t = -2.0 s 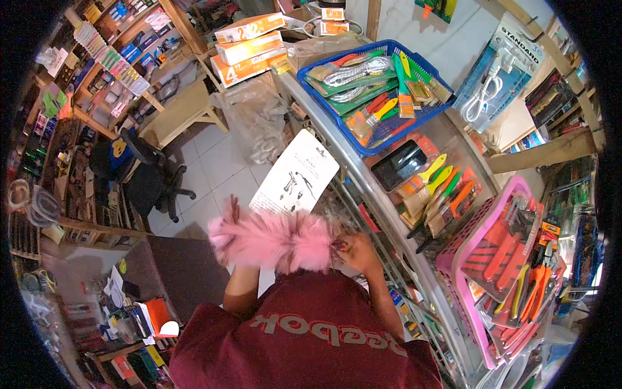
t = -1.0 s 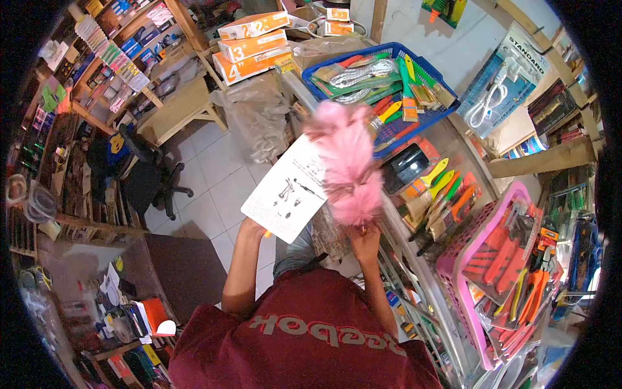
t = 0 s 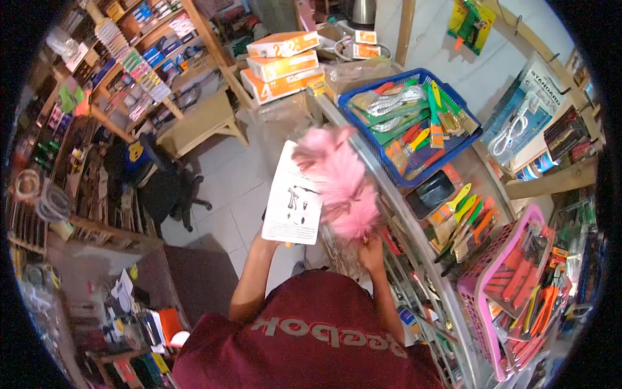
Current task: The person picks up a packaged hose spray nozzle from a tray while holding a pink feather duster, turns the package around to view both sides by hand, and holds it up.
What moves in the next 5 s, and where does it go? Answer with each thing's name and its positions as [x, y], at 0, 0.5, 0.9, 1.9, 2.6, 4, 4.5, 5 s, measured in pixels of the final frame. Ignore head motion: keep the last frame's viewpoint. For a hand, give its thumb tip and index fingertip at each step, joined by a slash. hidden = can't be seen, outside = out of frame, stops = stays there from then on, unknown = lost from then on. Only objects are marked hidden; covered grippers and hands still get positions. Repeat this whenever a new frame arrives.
packaged green hose spray nozzle: [294, 196] [290, 173] [278, 164] [272, 166] [251, 187] [288, 187] [305, 186] [321, 149]
pink feather duster: [340, 185] [375, 169] [338, 178] [337, 196] [325, 218] [352, 194] [363, 205] [365, 194]
left hand: [274, 196]/[298, 193] [287, 182]/[276, 166] [284, 176]/[270, 164] [275, 184]/[270, 152] [249, 199]/[269, 148] [285, 196]/[316, 152] [305, 192]/[330, 147] [327, 165]/[304, 115]
right hand: [351, 242]/[352, 238] [342, 233]/[344, 231] [341, 235]/[344, 241] [353, 247]/[357, 241] [357, 254]/[356, 243] [361, 248]/[365, 248] [370, 257]/[375, 258] [353, 254]/[358, 253]

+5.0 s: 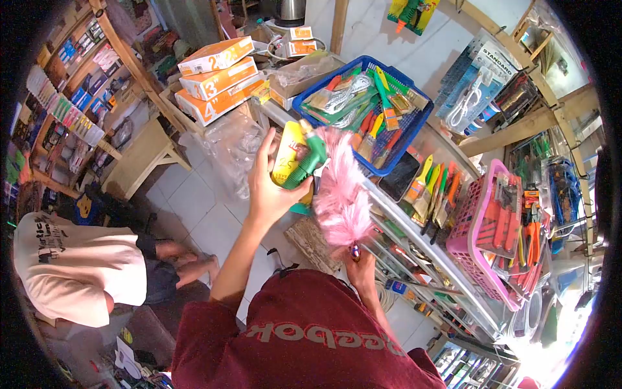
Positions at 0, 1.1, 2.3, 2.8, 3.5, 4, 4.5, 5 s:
packaged green hose spray nozzle: [299, 163] [274, 140] [271, 158] [285, 159] [297, 167] [339, 158] [388, 178] [404, 184]
pink feather duster: [340, 192] [325, 192] [347, 199] [334, 191] [340, 170] [349, 185] [427, 194] [413, 202]
left hand: [308, 178]/[274, 131] [283, 143]/[272, 133] [272, 155]/[264, 146] [272, 162]/[285, 150] [287, 193]/[285, 163] [337, 180]/[334, 163] [369, 219]/[375, 199] [387, 219]/[392, 204]
right hand: [346, 252]/[350, 249] [329, 247]/[332, 250] [349, 254]/[351, 258] [329, 253]/[330, 257] [326, 240]/[323, 241] [327, 250]/[326, 253] [359, 265]/[360, 268] [356, 273]/[355, 270]

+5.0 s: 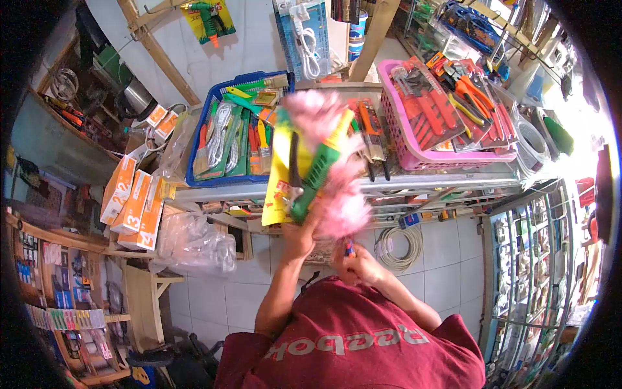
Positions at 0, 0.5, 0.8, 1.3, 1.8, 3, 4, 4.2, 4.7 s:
packaged green hose spray nozzle: [303, 170] [295, 142] [280, 135] [286, 133] [292, 157] [291, 180] [324, 170] [320, 173] [297, 175]
pink feather duster: [332, 170] [341, 183] [334, 184] [331, 196] [344, 174] [349, 208] [383, 190] [392, 180] [368, 162]
left hand: [316, 210]/[310, 194] [282, 178]/[309, 162] [268, 169]/[292, 148] [263, 165]/[296, 150] [284, 183]/[295, 167] [256, 185]/[277, 172] [287, 177]/[305, 165] [285, 182]/[302, 169] [288, 213]/[284, 190]
right hand: [339, 265]/[336, 263] [364, 272]/[374, 271] [357, 268]/[363, 269] [370, 248]/[372, 248] [369, 231]/[369, 227] [402, 231]/[401, 228] [402, 240]/[400, 237] [401, 232]/[397, 229] [381, 231]/[387, 235]

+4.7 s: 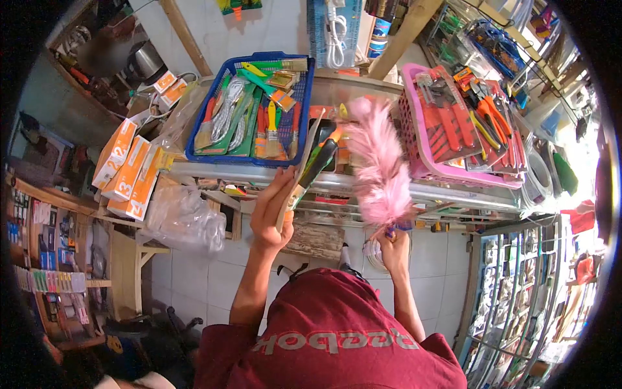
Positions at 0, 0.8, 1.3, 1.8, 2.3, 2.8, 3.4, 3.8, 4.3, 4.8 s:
packaged green hose spray nozzle: [308, 167] [301, 178] [268, 161] [233, 162] [197, 154] [180, 186] [170, 193] [168, 202] [172, 206] [178, 211]
pink feather duster: [378, 163] [381, 164] [334, 166] [315, 132] [246, 198] [263, 202] [268, 209] [272, 207] [282, 189] [289, 188]
left hand: [292, 207]/[291, 180] [281, 211]/[281, 188] [231, 190]/[252, 179] [200, 188]/[216, 168] [185, 187]/[197, 171] [167, 218]/[180, 197] [164, 235]/[177, 204] [168, 239]/[181, 206] [171, 239]/[187, 203] [167, 232]/[193, 200]
right hand: [379, 236]/[384, 241] [388, 234]/[391, 239] [355, 230]/[352, 231] [331, 207]/[328, 209] [305, 219]/[293, 209] [309, 226]/[303, 221] [314, 240]/[313, 235] [313, 244]/[311, 238] [318, 239]/[313, 231] [326, 228]/[323, 222]

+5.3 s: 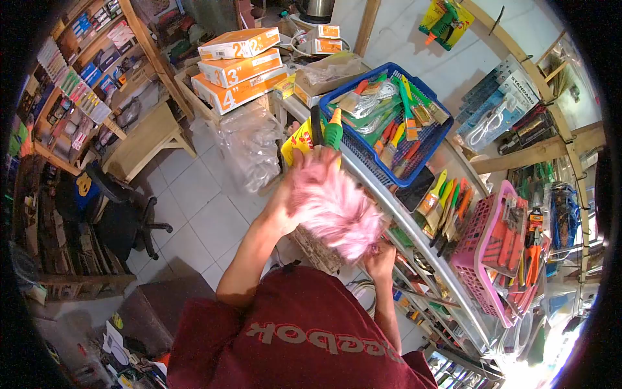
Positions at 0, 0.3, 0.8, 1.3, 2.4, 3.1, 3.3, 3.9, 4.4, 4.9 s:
packaged green hose spray nozzle: [313, 141] [311, 137] [323, 163] [325, 161] [333, 173] [269, 261] [256, 279] [194, 265] [160, 252] [177, 237]
pink feather duster: [333, 204] [340, 201] [387, 179] [394, 177] [403, 182] [329, 193] [310, 206] [265, 252] [251, 253] [256, 255]
left hand: [294, 151]/[329, 152] [298, 156]/[316, 143] [341, 198]/[331, 162] [324, 193]/[317, 161] [326, 203]/[321, 177] [290, 278]/[278, 265] [266, 293]/[265, 282] [200, 293]/[209, 278] [170, 282]/[181, 260] [192, 274]/[203, 242]
right hand: [372, 249]/[372, 242] [369, 246]/[373, 239] [392, 242]/[392, 237] [396, 244]/[399, 241] [384, 246]/[386, 242] [349, 256]/[348, 249] [342, 257]/[343, 253] [321, 276]/[323, 272] [303, 271]/[293, 254] [318, 278]/[318, 271]

